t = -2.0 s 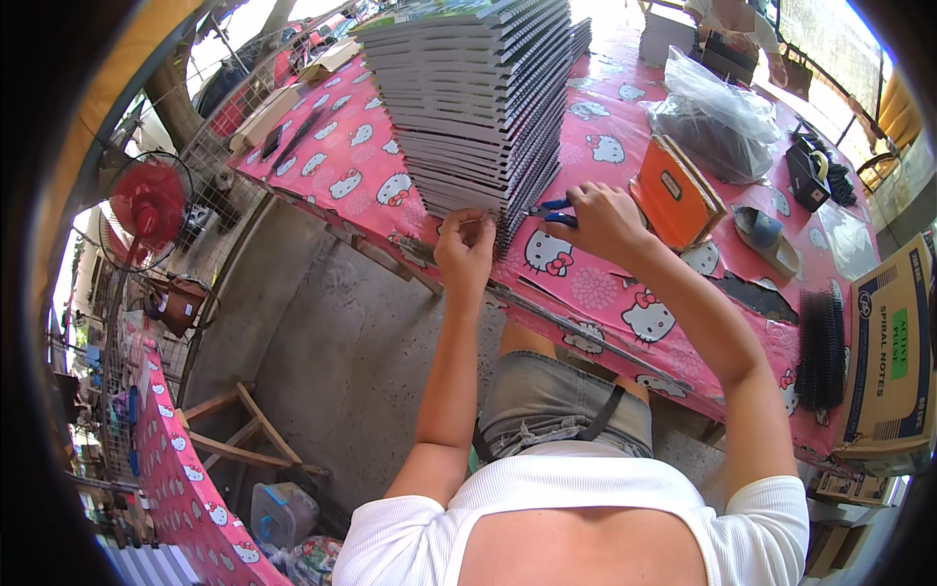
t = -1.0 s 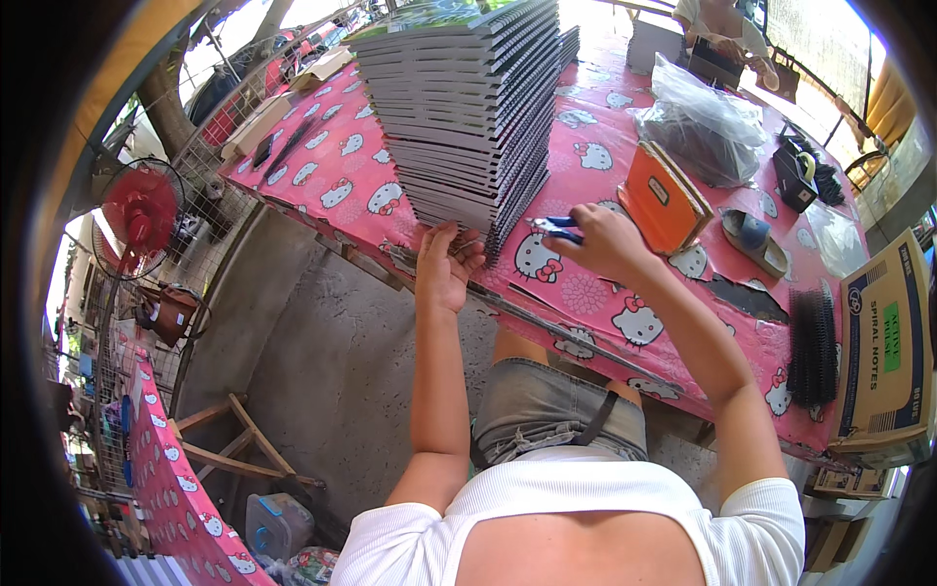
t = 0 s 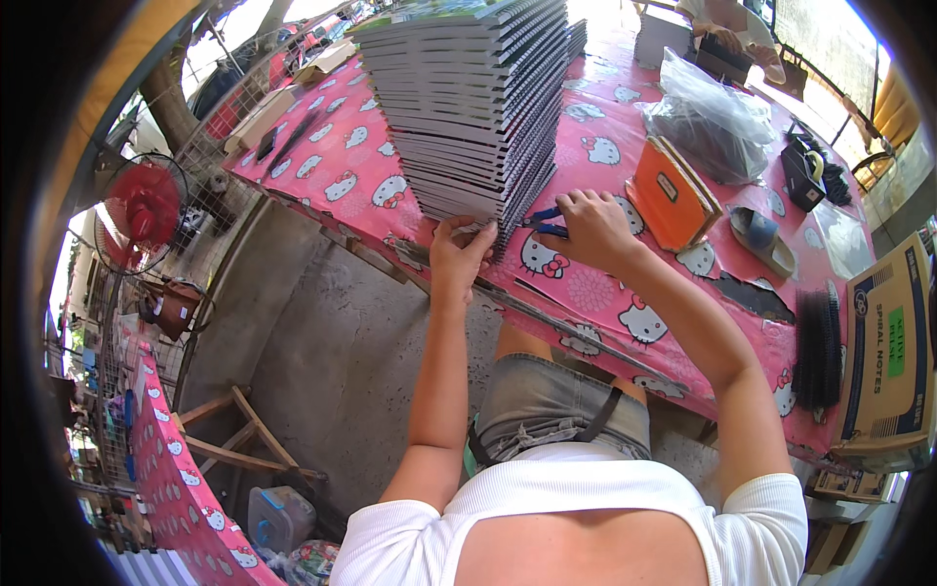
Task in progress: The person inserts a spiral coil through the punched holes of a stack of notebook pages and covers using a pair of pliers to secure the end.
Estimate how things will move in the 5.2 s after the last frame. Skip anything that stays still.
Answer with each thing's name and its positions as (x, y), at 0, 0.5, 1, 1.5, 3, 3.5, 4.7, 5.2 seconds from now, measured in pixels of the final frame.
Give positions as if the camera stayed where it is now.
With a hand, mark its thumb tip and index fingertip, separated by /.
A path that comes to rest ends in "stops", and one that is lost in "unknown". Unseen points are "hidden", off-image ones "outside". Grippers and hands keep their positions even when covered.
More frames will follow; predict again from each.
blue-handled cutting pliers: (545, 221) (540, 233) (530, 224) (531, 231) (534, 231) (541, 240) (756, 62) (609, 232)
small bunch of black coil clippings: (464, 237) (462, 241) (474, 238) (473, 241) (479, 242) (471, 249) (498, 252) (556, 219)
left hand: (494, 229)/(471, 221) (492, 231)/(470, 223) (503, 236)/(476, 224) (497, 237)/(474, 225) (505, 242)/(480, 227) (494, 241)/(477, 234) (521, 248)/(509, 241) (565, 220)/(566, 214)
right hand: (538, 236)/(565, 213) (536, 248)/(568, 237) (530, 244)/(556, 214) (530, 250)/(561, 236) (529, 253)/(549, 216) (536, 256)/(567, 246) (731, 69)/(778, 34) (610, 208)/(581, 232)

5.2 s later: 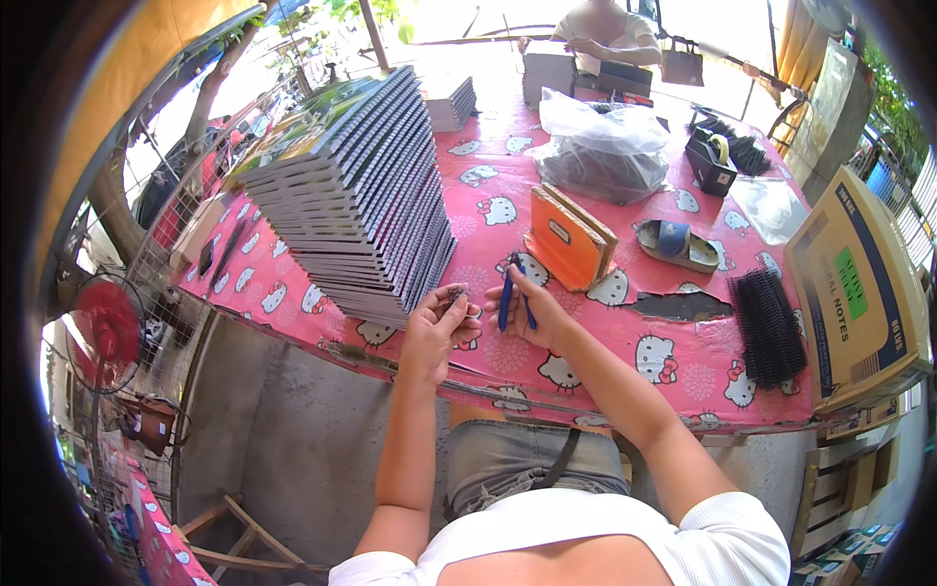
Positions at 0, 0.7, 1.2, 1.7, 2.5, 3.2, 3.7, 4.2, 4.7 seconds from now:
blue-handled cutting pliers: (514, 290) (505, 301) (501, 292) (507, 288) (513, 287) (630, 105) (463, 320) (448, 320) (446, 322)
small bunch of black coil clippings: (454, 296) (553, 143) hidden hidden hidden hidden hidden hidden hidden
left hand: (461, 295)/(463, 288) (563, 146)/(563, 145) (595, 107)/(571, 113) (396, 327)/(379, 316) (419, 331)/(407, 329) stops
right hand: (507, 268)/(488, 297) (496, 277)/(481, 298) (495, 277)/(479, 301) (503, 273)/(484, 295) (510, 276)/(493, 293) (589, 112)/(616, 99) (461, 336)/(468, 301) (451, 334)/(454, 301) (446, 334)/(469, 312)

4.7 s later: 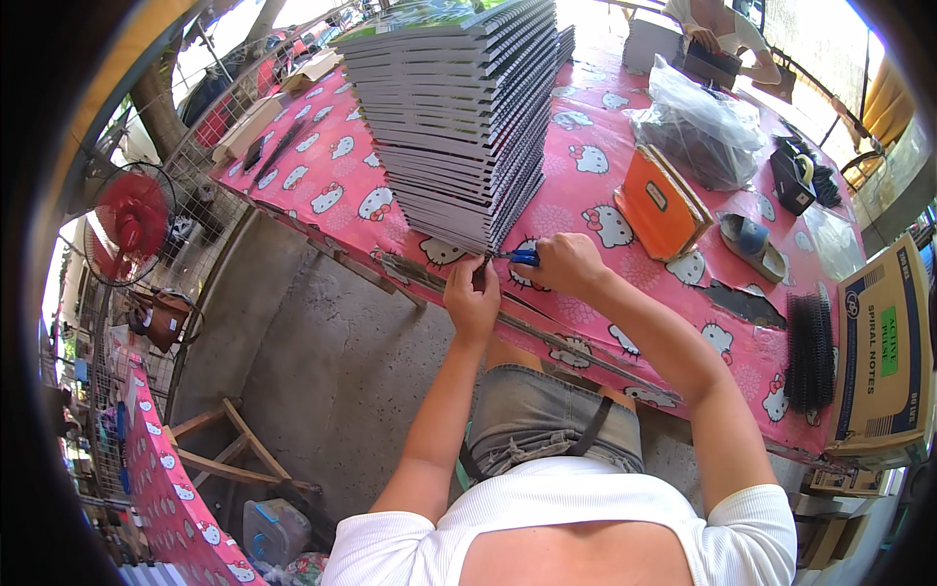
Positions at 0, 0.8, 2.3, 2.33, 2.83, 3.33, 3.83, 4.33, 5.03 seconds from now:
blue-handled cutting pliers: (520, 256) (519, 263) (632, 110) (621, 130) (599, 256) (579, 264) (592, 260) (565, 116) (519, 80)
left hand: (489, 262)/(481, 256) (476, 264)/(467, 260) (482, 275)/(468, 272) (483, 275)/(469, 272) (562, 250)/(546, 241) (703, 68)/(695, 69) (856, 57)/(814, 9) (582, 15)/(551, 15) (583, 25)/(530, 28)
right hand: (519, 269)/(546, 253) (518, 279)/(549, 264) (616, 112)/(665, 132) (601, 136)/(655, 150) (603, 236)/(578, 264) (579, 242)/(556, 271) (599, 237)/(571, 266) (555, 141)/(566, 116) (540, 79)/(534, 97)

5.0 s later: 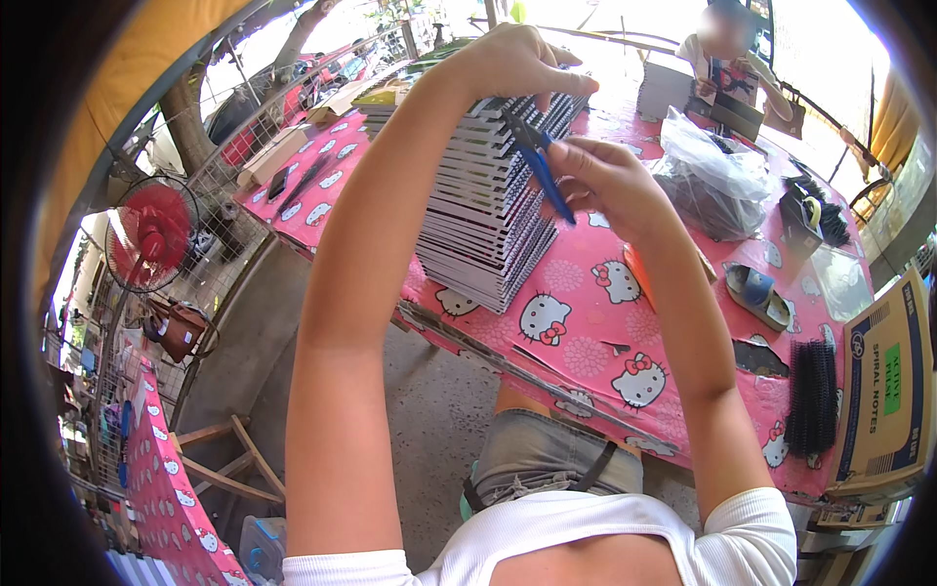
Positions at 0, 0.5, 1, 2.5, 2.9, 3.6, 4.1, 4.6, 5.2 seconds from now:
blue-handled cutting pliers: (533, 151) (558, 164) (556, 168) (561, 193) (549, 201) (560, 207) (540, 211) (542, 214) (547, 228)
left hand: (594, 93)/(546, 93) (597, 102)/(555, 106) (590, 110)/(543, 115) (583, 134)/(579, 117) (580, 132)/(566, 106) (579, 130)/(568, 109) (577, 122)/(553, 116) (572, 122)/(540, 118) (581, 122)/(549, 114)
right hand: (551, 153)/(547, 165) (572, 153)/(549, 176) (566, 167)/(568, 163) (542, 214)/(569, 178) (548, 216)/(551, 208) (545, 232)/(570, 197) (534, 232)/(555, 201) (536, 235)/(558, 201) (540, 238)/(558, 213)

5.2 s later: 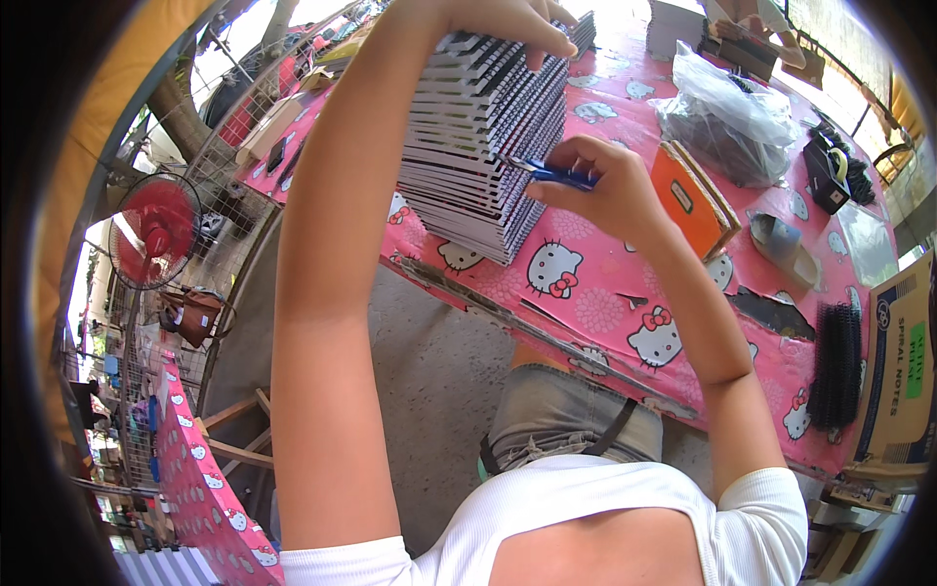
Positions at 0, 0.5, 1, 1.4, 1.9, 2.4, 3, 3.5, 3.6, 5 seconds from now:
blue-handled cutting pliers: (545, 171) (541, 182) (546, 185) (551, 196) (534, 212) (535, 212) (536, 220) (541, 221) (539, 220) (535, 227)
left hand: (571, 50)/(536, 46) (576, 54)/(534, 43) (567, 55)/(548, 45) (562, 52)/(507, 50) (560, 51)/(511, 52) (565, 49)/(521, 47) (562, 47)/(524, 40) (564, 49)/(526, 46) (569, 45)/(535, 42) (568, 52)/(549, 46)
right hand: (536, 183)/(556, 154) (539, 198)/(560, 161) (540, 206)/(561, 163) (543, 213)/(557, 193) (543, 201)/(545, 221) (535, 205)/(543, 213) (540, 217)/(549, 218) (544, 203)/(549, 226) (541, 227)/(555, 217) (535, 246)/(548, 214)

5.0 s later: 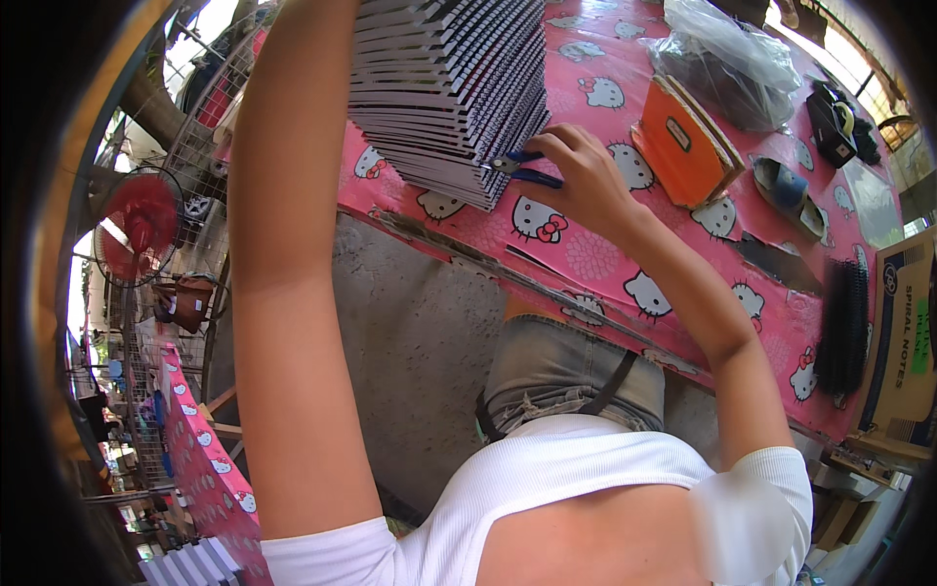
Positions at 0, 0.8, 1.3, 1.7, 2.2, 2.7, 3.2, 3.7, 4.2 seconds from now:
blue-handled cutting pliers: (517, 167) (521, 183) (525, 174) (528, 181) (529, 197) (520, 183) (519, 183) (529, 187) (536, 198)
right hand: (518, 188)/(531, 153) (522, 171)/(529, 186) (518, 187)/(529, 170) (525, 194)/(542, 163) (521, 185)/(534, 189) (522, 194)/(530, 172) (523, 193)/(532, 158) (529, 205)/(538, 167) (523, 188)/(544, 193)

